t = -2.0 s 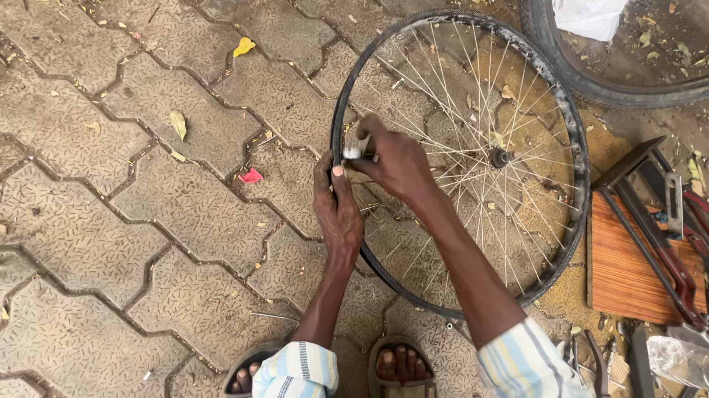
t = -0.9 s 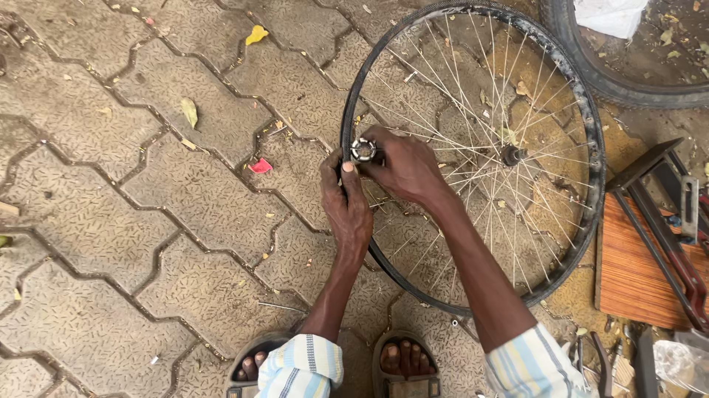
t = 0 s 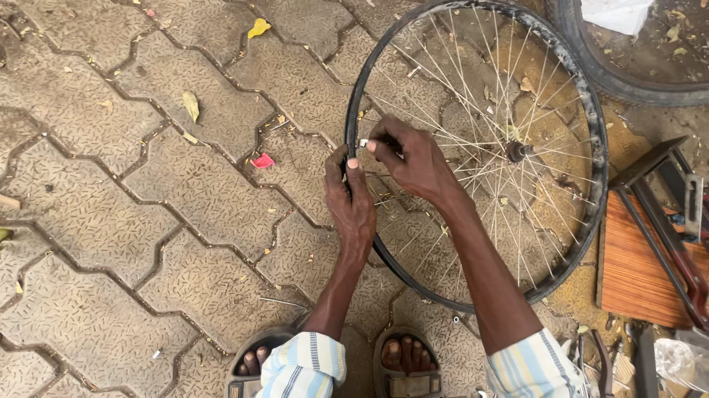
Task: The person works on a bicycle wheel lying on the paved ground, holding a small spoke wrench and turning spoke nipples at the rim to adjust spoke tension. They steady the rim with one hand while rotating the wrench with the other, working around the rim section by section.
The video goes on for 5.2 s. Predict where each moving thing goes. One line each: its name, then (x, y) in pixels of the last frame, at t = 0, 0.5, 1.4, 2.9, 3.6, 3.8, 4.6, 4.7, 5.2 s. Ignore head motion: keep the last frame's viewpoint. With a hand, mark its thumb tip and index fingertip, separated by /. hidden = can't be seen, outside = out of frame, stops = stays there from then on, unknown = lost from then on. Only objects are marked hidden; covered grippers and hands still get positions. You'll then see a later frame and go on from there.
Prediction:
small round metal spoke wrench: (367, 144) (368, 147) (389, 132) (367, 139) (368, 144) (368, 145) (369, 148) (368, 143) (366, 142)
right hand: (372, 150)/(376, 151) (370, 153)/(377, 138) (382, 150)/(383, 125) (361, 154)/(358, 135) (359, 157)/(358, 136) (366, 154)/(366, 144) (370, 156)/(369, 146) (365, 160)/(363, 145) (363, 156)/(361, 141)

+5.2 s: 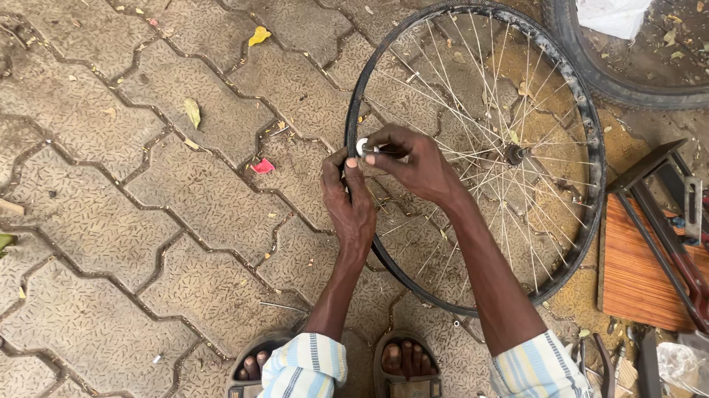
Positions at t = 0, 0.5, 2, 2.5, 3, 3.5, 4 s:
right hand: (363, 161)/(360, 146) (368, 160)/(366, 148) (371, 159)/(365, 136) (362, 161)/(367, 143) (369, 171)/(371, 151) (370, 164)/(372, 157) (370, 158)/(376, 152)

